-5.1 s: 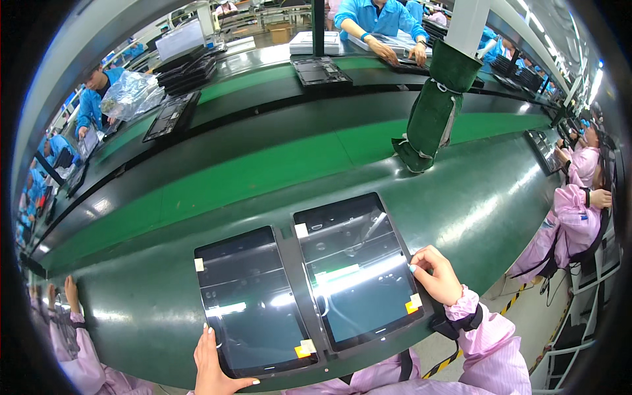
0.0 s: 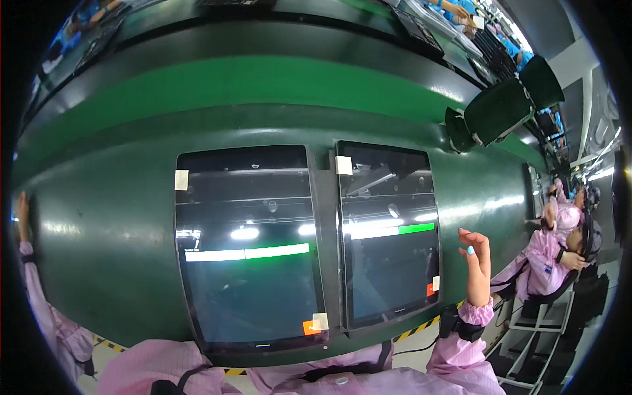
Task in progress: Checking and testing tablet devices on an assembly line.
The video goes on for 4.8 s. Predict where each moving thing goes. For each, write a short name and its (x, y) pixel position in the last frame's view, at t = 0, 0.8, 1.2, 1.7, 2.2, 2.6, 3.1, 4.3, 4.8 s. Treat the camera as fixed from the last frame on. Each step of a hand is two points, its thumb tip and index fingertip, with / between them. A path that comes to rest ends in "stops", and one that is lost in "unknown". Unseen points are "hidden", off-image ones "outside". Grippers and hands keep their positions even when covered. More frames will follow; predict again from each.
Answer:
right hand: (469, 250)/(468, 233) (444, 263)/(441, 249) (438, 284)/(446, 268) (437, 279)/(443, 261) (437, 275)/(438, 261) (435, 275)/(438, 262) (438, 277)/(441, 265) (392, 326)/(391, 319) (429, 302)/(434, 288)

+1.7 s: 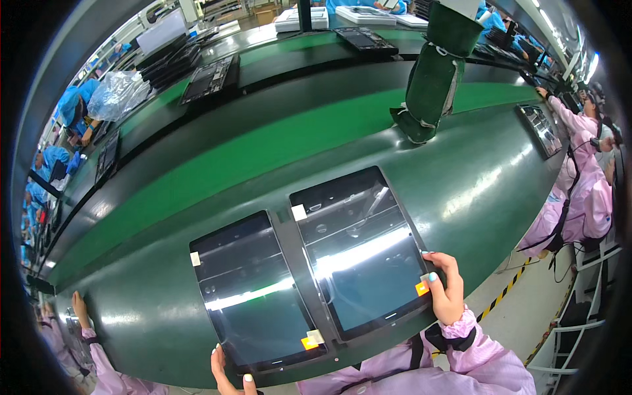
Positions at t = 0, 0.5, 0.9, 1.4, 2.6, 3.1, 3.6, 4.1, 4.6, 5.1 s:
left hand: (245, 373)/(215, 351) (245, 371)/(220, 351) (242, 374)/(221, 350) (253, 375)/(220, 349) (263, 383)/(229, 358) (250, 389)/(215, 360) (234, 354)/(216, 329) (233, 345)/(210, 317) (236, 344)/(222, 321) (238, 343)/(223, 321)
right hand: (432, 277)/(432, 257) (434, 272)/(429, 259) (434, 272)/(430, 260) (436, 273)/(432, 261) (386, 332)/(380, 327) (415, 303)/(413, 290) (413, 281)/(411, 252) (416, 275)/(414, 254) (412, 278)/(406, 252) (410, 279)/(405, 254)

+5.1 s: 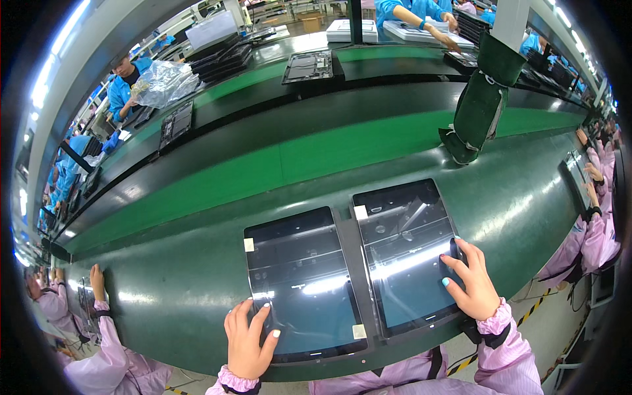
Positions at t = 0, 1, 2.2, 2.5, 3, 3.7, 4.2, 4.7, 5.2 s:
left hand: (277, 333)/(266, 310) (274, 333)/(264, 311) (272, 332)/(264, 313) (265, 337)/(248, 304) (271, 349)/(251, 309) (269, 340)/(259, 311) (276, 367)/(246, 336) (268, 364)/(247, 342) (267, 364)/(247, 344)
right hand: (449, 284)/(447, 259) (445, 287)/(446, 260) (449, 280)/(446, 260) (445, 296)/(443, 280) (424, 332)/(420, 326) (464, 283)/(461, 273) (480, 270)/(479, 256) (467, 283)/(465, 266) (469, 278)/(474, 257)

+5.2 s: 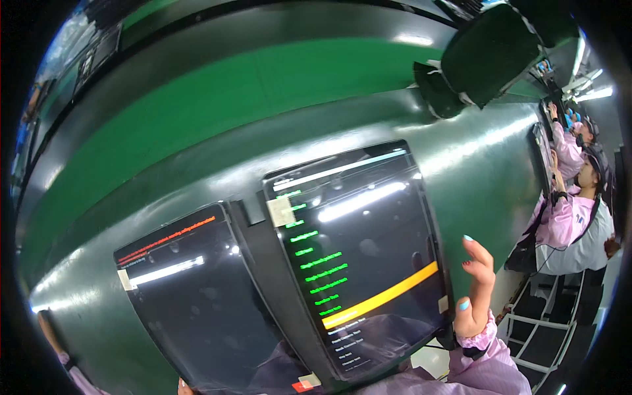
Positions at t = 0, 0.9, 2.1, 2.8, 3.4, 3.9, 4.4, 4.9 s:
black tray holding two tablets: (274, 283) (274, 283) (274, 283) (274, 283) (274, 283) (274, 283) (274, 283) (170, 320)
left hand: outside/(185, 385) outside/(176, 383) outside/(186, 382) outside/(184, 381) outside/(184, 381) outside/(182, 383) outside/(188, 394) outside
right hand: (456, 300)/(460, 265) (469, 272)/(464, 268) (470, 262)/(464, 261) (402, 369)/(397, 368) (416, 352)/(413, 344) (437, 302)/(453, 270) (457, 283)/(458, 258) (364, 302)/(344, 284)

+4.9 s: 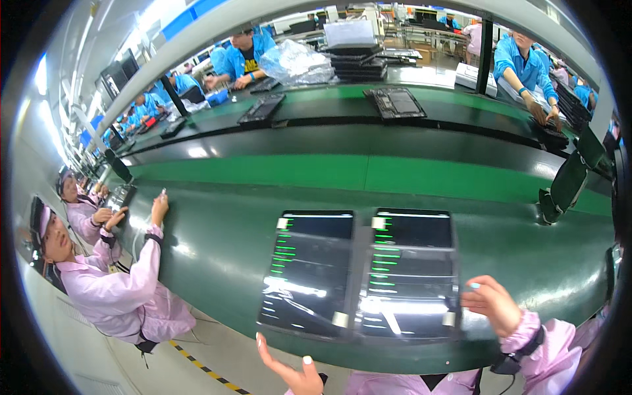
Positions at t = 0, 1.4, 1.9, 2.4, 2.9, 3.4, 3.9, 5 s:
black tray holding two tablets: (357, 274) (209, 239) stops
left hand: (316, 356)/(269, 340) (373, 223)/(372, 242) (383, 231)/(381, 244) (388, 234)/(388, 245) (398, 235)/(397, 245) (400, 234)/(399, 243) (403, 234)/(393, 246) (401, 237)/(389, 247)
right hand: (484, 288)/(475, 283) (535, 239)/(532, 247) (537, 247)/(536, 248) (537, 248)/(538, 250) (532, 244)/(531, 246) (536, 239)/(533, 244) (529, 245)/(534, 255) (539, 247)/(540, 254)

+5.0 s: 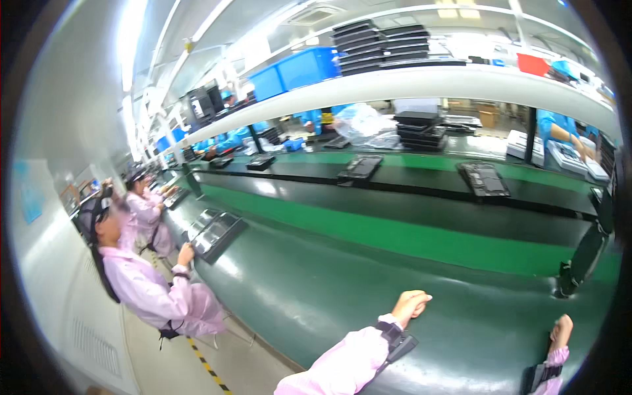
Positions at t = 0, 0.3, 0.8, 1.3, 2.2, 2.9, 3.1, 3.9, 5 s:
left hand: (429, 296)/(417, 303) (424, 301)/(411, 305) (409, 297)/(395, 300) (407, 294)/(393, 297) (404, 293)/(392, 297) (408, 293)/(396, 297) stops

